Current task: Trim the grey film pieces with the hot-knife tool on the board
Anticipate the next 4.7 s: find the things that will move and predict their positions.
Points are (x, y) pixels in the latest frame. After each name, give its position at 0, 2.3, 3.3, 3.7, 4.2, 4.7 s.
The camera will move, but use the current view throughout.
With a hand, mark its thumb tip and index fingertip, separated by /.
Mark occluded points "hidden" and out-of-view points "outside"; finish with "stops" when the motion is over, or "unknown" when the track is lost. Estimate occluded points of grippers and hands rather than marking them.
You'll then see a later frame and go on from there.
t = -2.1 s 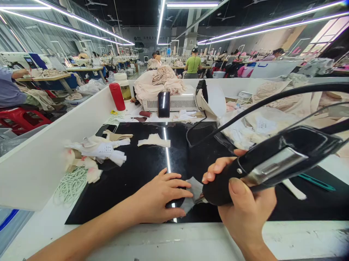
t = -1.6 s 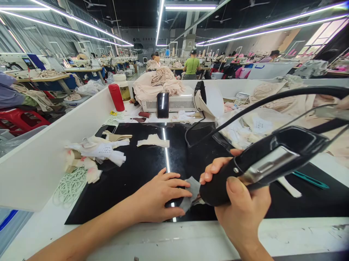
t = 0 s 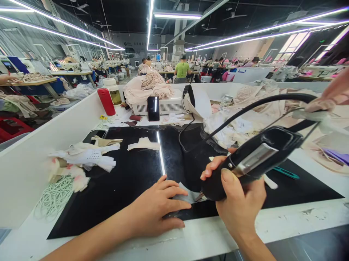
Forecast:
black hot-knife tool: (251, 162) (240, 134) stops
grey translucent film piece: (188, 194) (165, 187) (143, 146) stops
left hand: (185, 231)/(191, 209) (165, 181)/(164, 179) (142, 144)/(140, 144) (142, 140)/(142, 142) (180, 172)/(180, 175) (225, 208)/(227, 204)
right hand: (221, 166)/(228, 154) (175, 176)/(170, 166) (150, 145)/(150, 147) (145, 168)/(145, 165) (240, 189)/(235, 191) (241, 191)/(234, 185)

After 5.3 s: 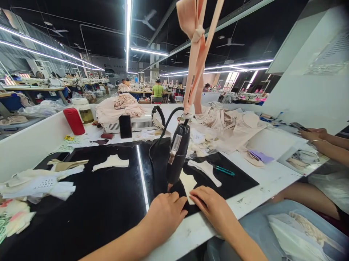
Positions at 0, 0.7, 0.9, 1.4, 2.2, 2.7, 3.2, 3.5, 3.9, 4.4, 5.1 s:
grey translucent film piece: (188, 184) (188, 184) (188, 184) (190, 179) (189, 192) (148, 225) (133, 219) (125, 216) (123, 213) (126, 210) (126, 210)
left hand: (185, 212)/(183, 204) (187, 212)/(185, 197) (189, 213)/(186, 197) (189, 212)/(187, 199) (176, 201)/(182, 202) (159, 208)/(158, 208) (134, 202)/(132, 203) (122, 203)/(120, 203) (123, 197)/(123, 199) (122, 190)/(128, 189) (123, 193)/(129, 189)
right hand: (192, 196)/(189, 197) (193, 192)/(191, 198) (193, 191)/(191, 197) (193, 171)/(195, 176) (203, 194)/(196, 194) (169, 209)/(164, 213) (150, 216)/(151, 224) (144, 218)/(144, 226) (147, 210)/(145, 219) (188, 190)/(188, 190) (198, 166)/(198, 167)

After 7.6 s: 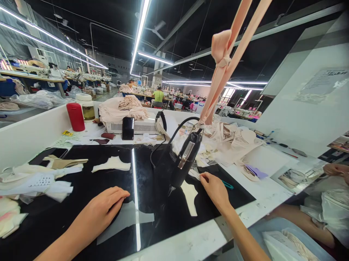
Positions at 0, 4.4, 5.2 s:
grey translucent film piece: (128, 217) (123, 205) hidden
left hand: (123, 199)/(129, 197) (113, 207)/(116, 208) unknown

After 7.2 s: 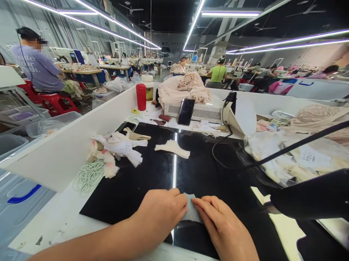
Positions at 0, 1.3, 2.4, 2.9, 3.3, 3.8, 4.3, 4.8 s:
black hot-knife tool: (311, 197) (311, 197) (311, 197) (311, 197) (316, 187) (321, 176) (291, 173) (292, 175)
grey translucent film piece: (190, 207) (192, 206) (193, 204) (200, 211) (204, 220) (206, 222) stops
left hand: (179, 206)/(175, 213) (189, 214)/(189, 215) (199, 222)/(193, 211) (198, 225)/(190, 217) (205, 233)/(191, 218) (202, 240)/(193, 225) (205, 244)/(195, 224) (204, 241)/(195, 222)

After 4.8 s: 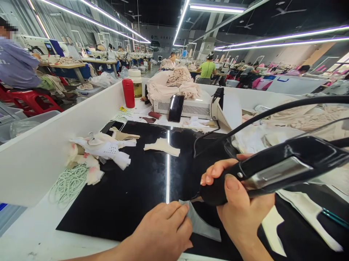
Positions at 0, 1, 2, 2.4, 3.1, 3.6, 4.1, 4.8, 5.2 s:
black hot-knife tool: (275, 171) (258, 169) outside outside outside outside outside outside outside
grey translucent film piece: (197, 221) (195, 219) (194, 221) (204, 227) (211, 231) (212, 233) (215, 234) (212, 232) (185, 226)
left hand: (195, 239)/(185, 222) (196, 243)/(186, 221) (198, 252)/(191, 224) (205, 239)/(201, 222) (214, 237)/(212, 229) (217, 247)/(214, 236) (218, 247)/(218, 236) (215, 247)/(216, 236) (163, 244)/(171, 223)
right hand: (225, 172)/(238, 160) (213, 170)/(225, 158) (298, 219)/(304, 193) (296, 218)/(306, 195) (287, 216)/(299, 195) (292, 216)/(302, 198) (290, 215)/(305, 197) (294, 217)/(303, 197) (285, 237)/(286, 201)

